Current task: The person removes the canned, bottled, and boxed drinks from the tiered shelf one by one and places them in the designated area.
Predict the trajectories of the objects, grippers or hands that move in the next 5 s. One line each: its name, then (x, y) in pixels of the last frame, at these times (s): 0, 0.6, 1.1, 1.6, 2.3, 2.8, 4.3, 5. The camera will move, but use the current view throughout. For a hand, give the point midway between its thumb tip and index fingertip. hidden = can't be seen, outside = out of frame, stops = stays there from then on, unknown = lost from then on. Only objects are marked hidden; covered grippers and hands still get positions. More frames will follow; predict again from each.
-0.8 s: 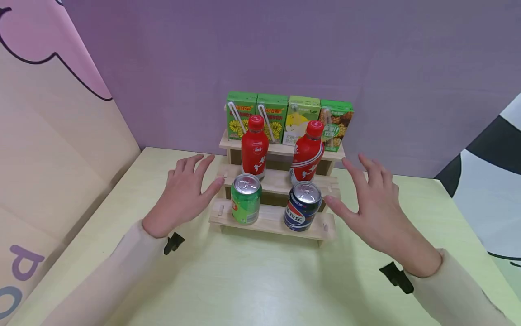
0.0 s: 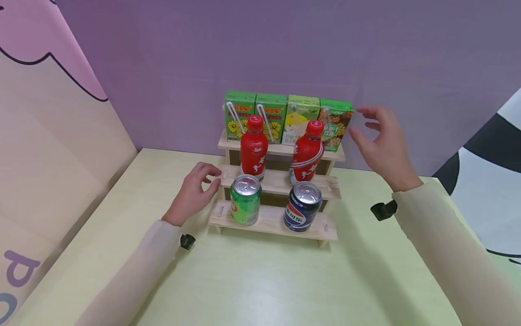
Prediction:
green drink carton with brown fruit picture: (334, 124) (334, 125) (357, 134) (373, 159) (350, 183) stops
pale green pear juice carton: (300, 119) (300, 119) (300, 119) (300, 119) (300, 119) (300, 119) (301, 118) (324, 110)
right hand: (360, 120) (349, 114) (377, 128) (395, 155) (367, 177) (367, 175) (319, 110) (348, 104)

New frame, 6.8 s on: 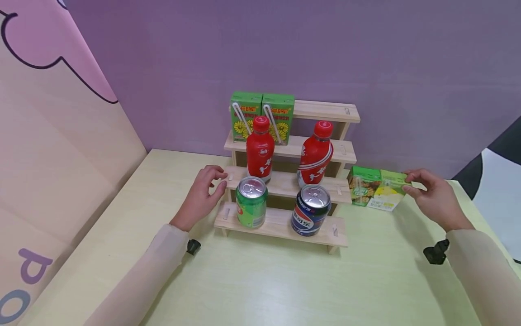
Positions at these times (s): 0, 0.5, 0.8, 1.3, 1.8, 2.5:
right hand: (409, 184) (403, 181) (404, 175) (385, 146) (343, 117) (301, 111)

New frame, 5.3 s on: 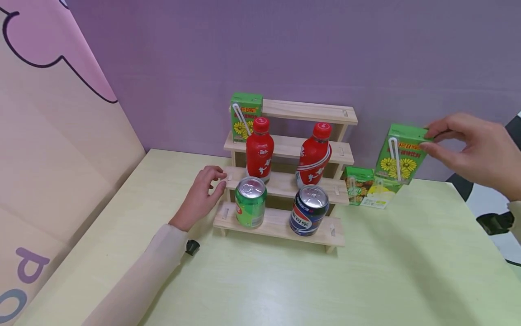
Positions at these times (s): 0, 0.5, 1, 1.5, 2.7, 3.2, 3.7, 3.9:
green chrysanthemum tea carton: (401, 155) (376, 207) (363, 207) (360, 201) (357, 205) stops
right hand: (429, 147) (399, 203) (381, 205) (376, 201) (380, 177) (333, 124) (293, 94) (285, 89)

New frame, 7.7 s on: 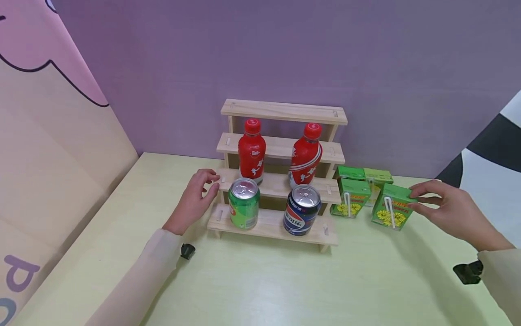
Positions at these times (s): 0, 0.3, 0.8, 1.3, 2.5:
green chrysanthemum tea carton: (393, 206) (386, 205) (380, 201) (387, 193) (387, 193)
right hand: (412, 202) (407, 205) (399, 199) (393, 194) (318, 149)

